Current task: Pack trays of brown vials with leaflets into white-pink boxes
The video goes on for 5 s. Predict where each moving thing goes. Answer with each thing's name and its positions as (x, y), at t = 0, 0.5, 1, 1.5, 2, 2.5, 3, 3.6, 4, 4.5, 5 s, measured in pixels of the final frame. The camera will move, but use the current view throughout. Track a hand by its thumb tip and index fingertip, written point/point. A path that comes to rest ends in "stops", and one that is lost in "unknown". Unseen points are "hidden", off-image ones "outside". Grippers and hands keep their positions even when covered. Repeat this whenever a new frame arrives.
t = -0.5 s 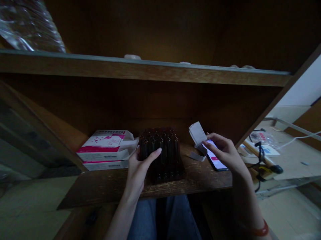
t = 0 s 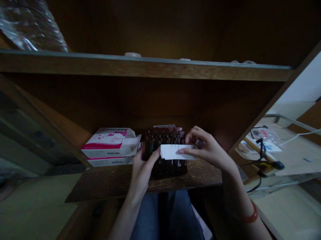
tray of brown vials: (165, 145) (166, 144) (172, 143) (174, 138) (177, 139) (194, 139) (193, 141) (201, 141) (198, 143) (194, 150) (192, 154)
folded white leaflet: (177, 152) (175, 136) (184, 141) (187, 136) (190, 134) (204, 140) (202, 143) (216, 141) (212, 144) (205, 147) (203, 149)
white-pink box: (108, 142) (108, 142) (108, 142) (115, 139) (120, 139) (141, 140) (146, 140) (150, 143) (149, 144) (149, 152) (150, 155)
left hand: (161, 147)/(158, 141) (160, 141)/(157, 136) (166, 142)/(164, 137) (136, 151)/(128, 130) (143, 147)/(135, 123) (163, 156)/(166, 120) (168, 155)/(171, 120) (174, 154)/(175, 119) (173, 154)/(173, 122) (170, 164)/(172, 129) (169, 166)/(173, 132)
right hand: (179, 152)/(188, 146) (178, 139)/(178, 147) (173, 149)/(171, 141) (177, 143)/(173, 141) (180, 135)/(174, 132) (188, 141)/(191, 138) (189, 146)/(192, 141) (199, 142)/(201, 136) (194, 144)/(198, 139) (192, 151)/(190, 141) (191, 156)/(187, 143)

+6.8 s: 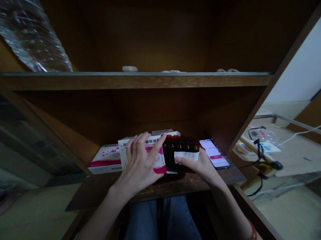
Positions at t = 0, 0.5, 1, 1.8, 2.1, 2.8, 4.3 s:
tray of brown vials: (180, 151) (178, 143) (178, 139) (169, 138) (168, 140) hidden hidden
folded white leaflet: (187, 157) (180, 149) (179, 150) (172, 146) (172, 148) (173, 151) hidden
white-pink box: (143, 155) (147, 151) (149, 150) (145, 155) (144, 156) (148, 157) (152, 156)
left hand: (162, 162)/(164, 136) (167, 157)/(168, 132) (166, 155)/(168, 129) (166, 161)/(164, 129) (166, 161)/(164, 131) (170, 163)/(169, 135) (172, 163)/(172, 142)
right hand: (175, 158)/(176, 145) (170, 147)/(171, 137) (174, 145)/(181, 128) (173, 154)/(170, 150) (170, 159)/(175, 141) (173, 159)/(163, 154) (180, 163)/(182, 142)

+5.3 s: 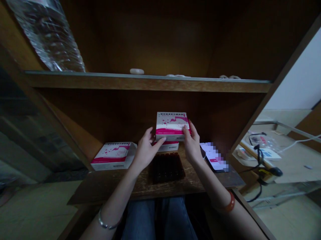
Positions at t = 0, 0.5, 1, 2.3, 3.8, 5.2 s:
white-pink box: (172, 126) (165, 134) stops
tray of brown vials: (168, 167) (168, 167) (167, 167) (168, 159) (177, 151) (180, 162)
left hand: (164, 139)/(157, 127) (157, 147)/(160, 138) (165, 165)/(149, 153) (165, 164)/(160, 155) (176, 163)/(165, 149) (158, 151)/(161, 142)
right hand: (185, 126)/(186, 119) (173, 130)/(170, 127) (175, 159)/(174, 155) (176, 162)/(176, 153) (188, 160)/(185, 159) (187, 168)/(189, 145)

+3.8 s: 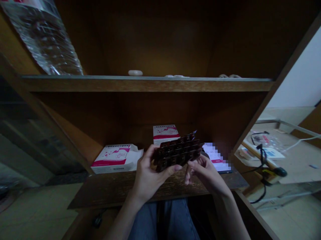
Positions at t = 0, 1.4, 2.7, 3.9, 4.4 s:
tray of brown vials: (177, 152) (181, 164) (165, 153) (168, 161) (176, 157)
folded white leaflet: hidden hidden (201, 151) (180, 159) (190, 154)
left hand: (177, 165)/(165, 151) (158, 153)/(161, 144) (163, 153)/(160, 149) (161, 160)/(159, 151) (129, 169)/(130, 141)
right hand: (189, 162)/(186, 161) (188, 170)/(189, 146) (207, 155)/(205, 157) (170, 160)/(167, 155) (182, 154)/(178, 152)

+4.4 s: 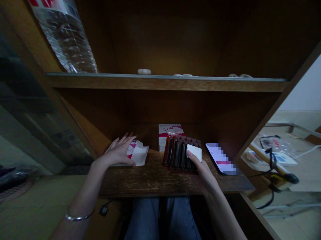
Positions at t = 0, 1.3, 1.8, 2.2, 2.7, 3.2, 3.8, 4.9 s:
tray of brown vials: (181, 154) (182, 155) (187, 158) (185, 152) (182, 149) (179, 170) (174, 165) hidden
folded white leaflet: (194, 153) (191, 159) (190, 162) (185, 161) (183, 159) (178, 159) (168, 154) hidden
white-pink box: (125, 152) (145, 157) (153, 160) (155, 161) (156, 161) (158, 160) (161, 158) (165, 160)
left hand: (134, 163)/(136, 137) (166, 165)/(167, 137) (171, 174)/(179, 146) (172, 172)/(181, 144) (176, 172)/(179, 141) (178, 173)/(180, 141) (177, 168)/(168, 140) (176, 172)/(170, 149)
right hand: (187, 151)/(182, 150) (180, 157)/(185, 154) (176, 162)/(180, 153) (178, 159)/(182, 147) (181, 160)/(190, 159) (182, 160)/(179, 160) (190, 166)/(204, 146) (171, 178)/(172, 153)

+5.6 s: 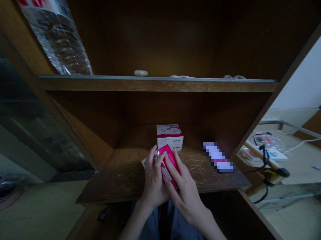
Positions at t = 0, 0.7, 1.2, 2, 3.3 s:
white-pink box: (161, 166) (167, 166) (171, 126) stops
left hand: (170, 173)/(165, 154) (168, 178)/(146, 160) (170, 140)/(155, 124) (168, 138)/(158, 127) (168, 145)/(161, 135)
right hand: (167, 180)/(166, 156) (179, 174)/(182, 155) (184, 129)/(183, 122) (178, 132)/(178, 128) (175, 137)/(176, 135)

